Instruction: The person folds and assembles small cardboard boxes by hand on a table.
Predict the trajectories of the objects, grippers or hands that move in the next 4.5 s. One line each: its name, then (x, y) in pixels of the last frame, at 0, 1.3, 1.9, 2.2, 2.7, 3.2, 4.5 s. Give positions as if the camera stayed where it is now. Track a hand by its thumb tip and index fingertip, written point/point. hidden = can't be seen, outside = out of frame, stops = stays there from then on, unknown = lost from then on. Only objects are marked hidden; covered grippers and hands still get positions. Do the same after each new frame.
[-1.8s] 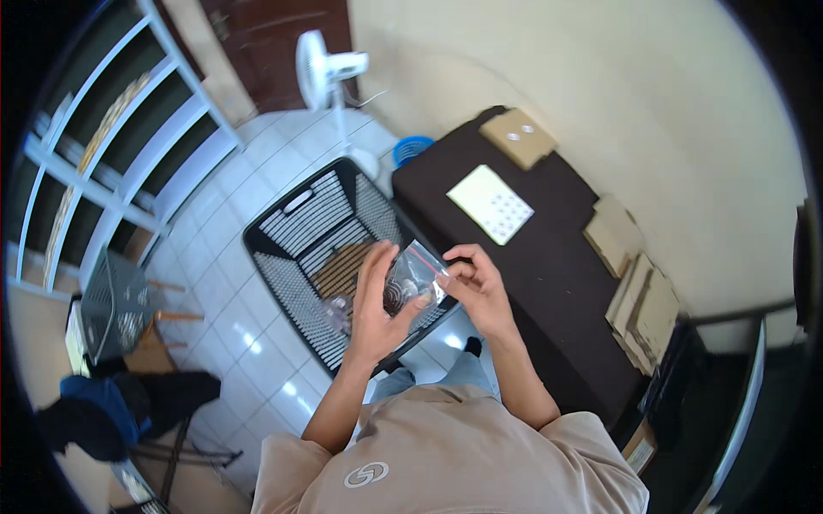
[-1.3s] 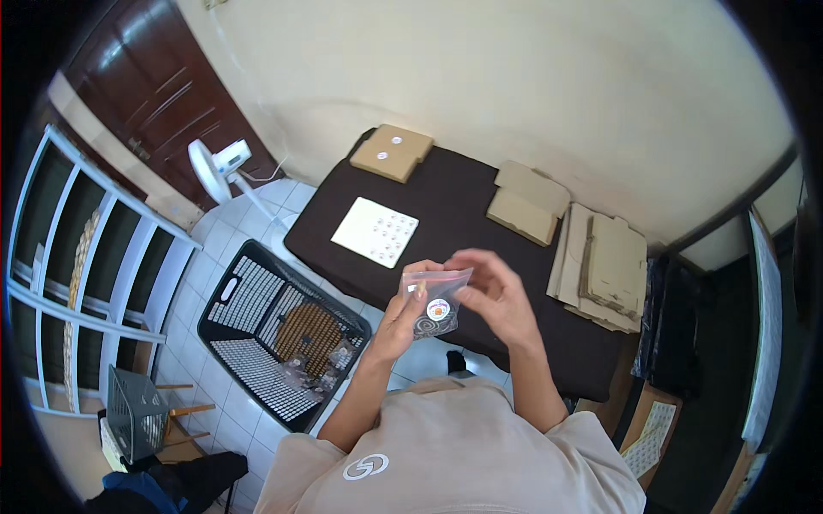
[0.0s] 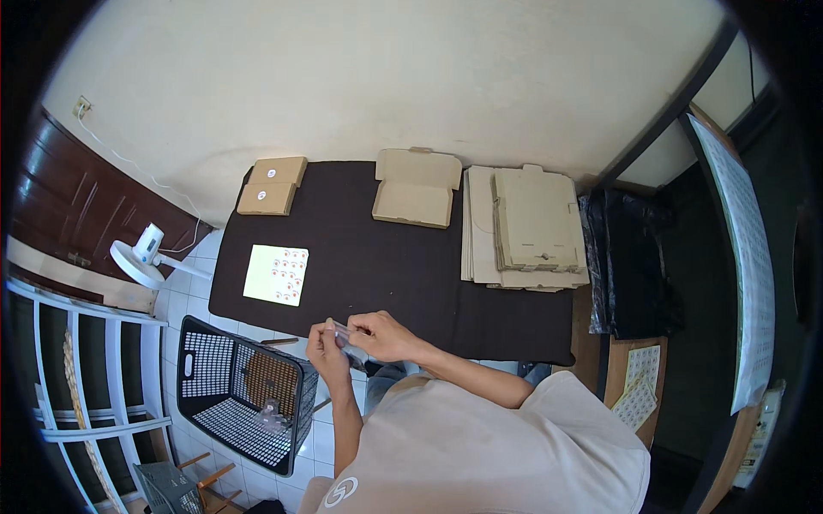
clear zip bag of small parts: (343, 337) (491, 273) (414, 301) (416, 307) (415, 310) (423, 306) (412, 313)
clear zip bag of small parts: (269, 416) (269, 416) (269, 416) (269, 416) (269, 416) (267, 420) (206, 396)
small folded cardboard box: (415, 188) (404, 238) (396, 287) stops
left hand: (330, 321)/(338, 330) (394, 274)/(398, 273) (381, 337)/(383, 326) (347, 364)/(344, 354) (328, 393)/(321, 383) (274, 431)/(271, 426) (181, 419)/(171, 417)
right hand: (352, 333)/(361, 337) (488, 277)/(484, 275) (421, 294)/(420, 289) (417, 296)/(416, 294) (425, 306)/(414, 287) (430, 297)/(433, 290) (190, 426)/(190, 419)

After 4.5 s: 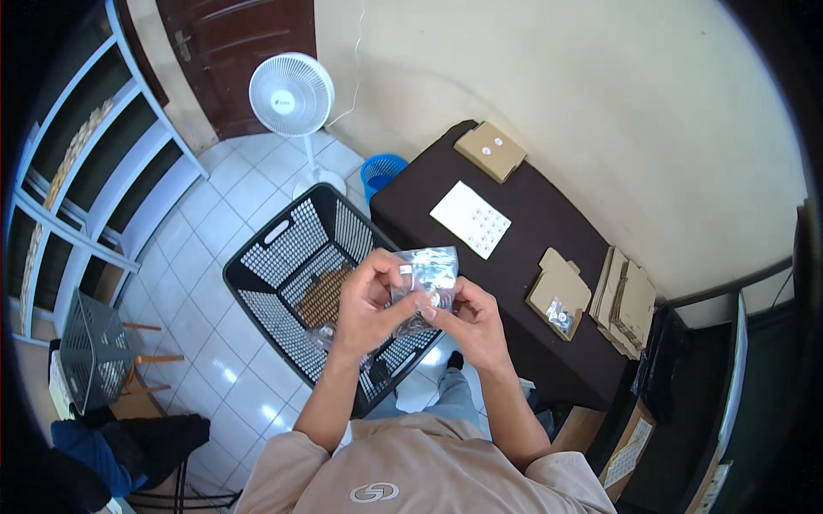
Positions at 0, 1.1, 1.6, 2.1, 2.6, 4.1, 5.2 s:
clear zip bag of small parts: (426, 285) (504, 355) (545, 327) (525, 302) (519, 305) hidden hidden
small folded cardboard box: (559, 293) (559, 293) (559, 293) (559, 293) (545, 297) (551, 308) (542, 307)
left hand: (424, 297)/(404, 285) (510, 333)/(504, 336) (540, 330)/(538, 318) (526, 297)/(525, 287) (523, 274)/(515, 267) (516, 299)/(519, 285) (507, 308)/(501, 297)
right hand: (424, 313)/(431, 303) (494, 367)/(493, 362) (567, 331)/(561, 332) (539, 308)/(546, 308) (560, 313)/(567, 315) (554, 334)/(561, 318) (537, 331)/(545, 308)

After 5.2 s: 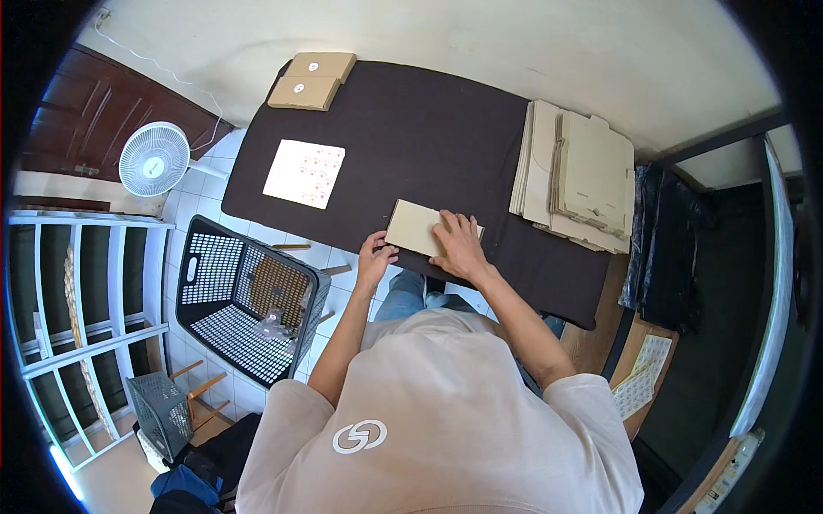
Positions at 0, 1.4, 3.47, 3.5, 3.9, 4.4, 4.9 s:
small folded cardboard box: (431, 230) (390, 100) (313, 64) stops
left hand: (391, 244)/(386, 232) (291, 106)/(283, 111) (305, 163)/(296, 158) stops
right hand: (435, 261)/(435, 230) (429, 119)/(430, 123) (352, 158)/(351, 155) (351, 159)/(349, 155) (340, 158)/(333, 154) (336, 156)/(333, 156) (334, 149)/(331, 146)

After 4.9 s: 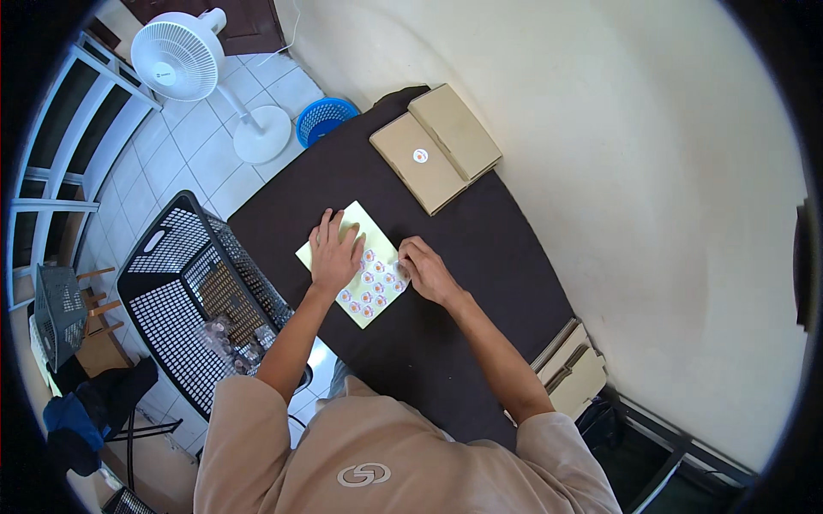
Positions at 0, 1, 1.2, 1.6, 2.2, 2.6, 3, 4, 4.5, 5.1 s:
round logo sticker: (403, 267) (457, 124) (460, 122) (460, 126) (459, 128) (459, 125) (458, 123) (466, 128) stops
flat die-cut cardboard box blank: (577, 383) (577, 383) (577, 383) (577, 383) (577, 383) (577, 383) (577, 383) (577, 383) (558, 372) (561, 374)
right hand: (405, 261)/(404, 256) (464, 122)/(460, 118) (467, 122)/(463, 114) (468, 127)/(460, 121) (469, 136)/(460, 127) (456, 152)/(456, 128) (440, 148)/(456, 126) (543, 424)/(543, 422) (562, 403)/(567, 406) (569, 406)/(572, 407)

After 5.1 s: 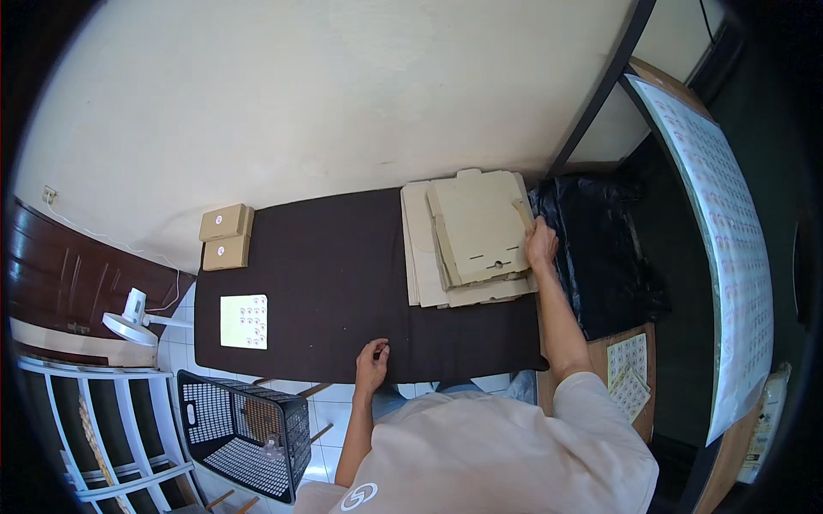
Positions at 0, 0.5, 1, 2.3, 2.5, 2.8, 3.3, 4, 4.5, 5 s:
flat die-cut cardboard box blank: (480, 225) (448, 230) (322, 310) (317, 304) (316, 304) (313, 305) (309, 306) (312, 309) stops
left hand: (385, 348)/(385, 341) (352, 324)/(359, 318) (303, 346)/(295, 341) (312, 341)/(298, 334) (314, 340)/(299, 332) (314, 340)/(298, 331) (316, 352)/(311, 338) (309, 348)/(312, 338) (292, 356)/(296, 338) (317, 378)/(309, 361)
right hand: (531, 231)/(535, 229) (492, 239)/(501, 228) (380, 305)/(380, 289) (341, 335)/(349, 306) (325, 351)/(338, 322) (301, 392)/(303, 364) (344, 332)/(346, 320) (312, 387)/(316, 372) (317, 364)/(319, 356) (351, 324)/(355, 321)

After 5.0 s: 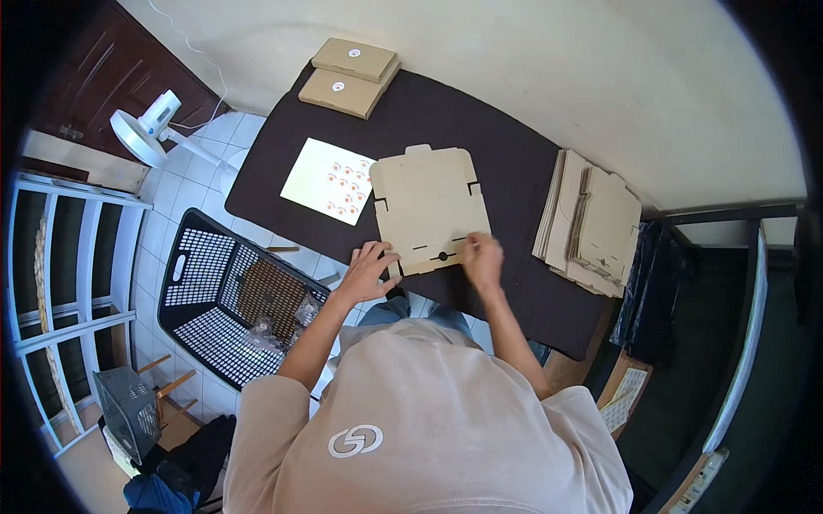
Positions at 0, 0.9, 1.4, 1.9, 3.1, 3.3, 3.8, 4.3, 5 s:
flat die-cut cardboard box blank: (431, 209) (431, 209) (433, 208) (442, 213) (442, 223) (442, 222) (440, 225) (441, 225) (455, 207)
left hand: (396, 281)/(396, 258) (392, 250)/(378, 218) (386, 241)/(374, 224) (407, 247)/(389, 219) (429, 257)/(430, 243) (429, 257)/(431, 246) (400, 255)/(402, 243) (402, 280)/(400, 264) (450, 258)/(438, 250)
right hand: (467, 243)/(469, 240) (500, 235)/(499, 241) (508, 216)/(504, 229) (413, 276)/(420, 258) (431, 272)/(434, 264) (458, 267)/(461, 262) (427, 273)/(438, 269) (435, 274)/(448, 272) (453, 267)/(467, 250)

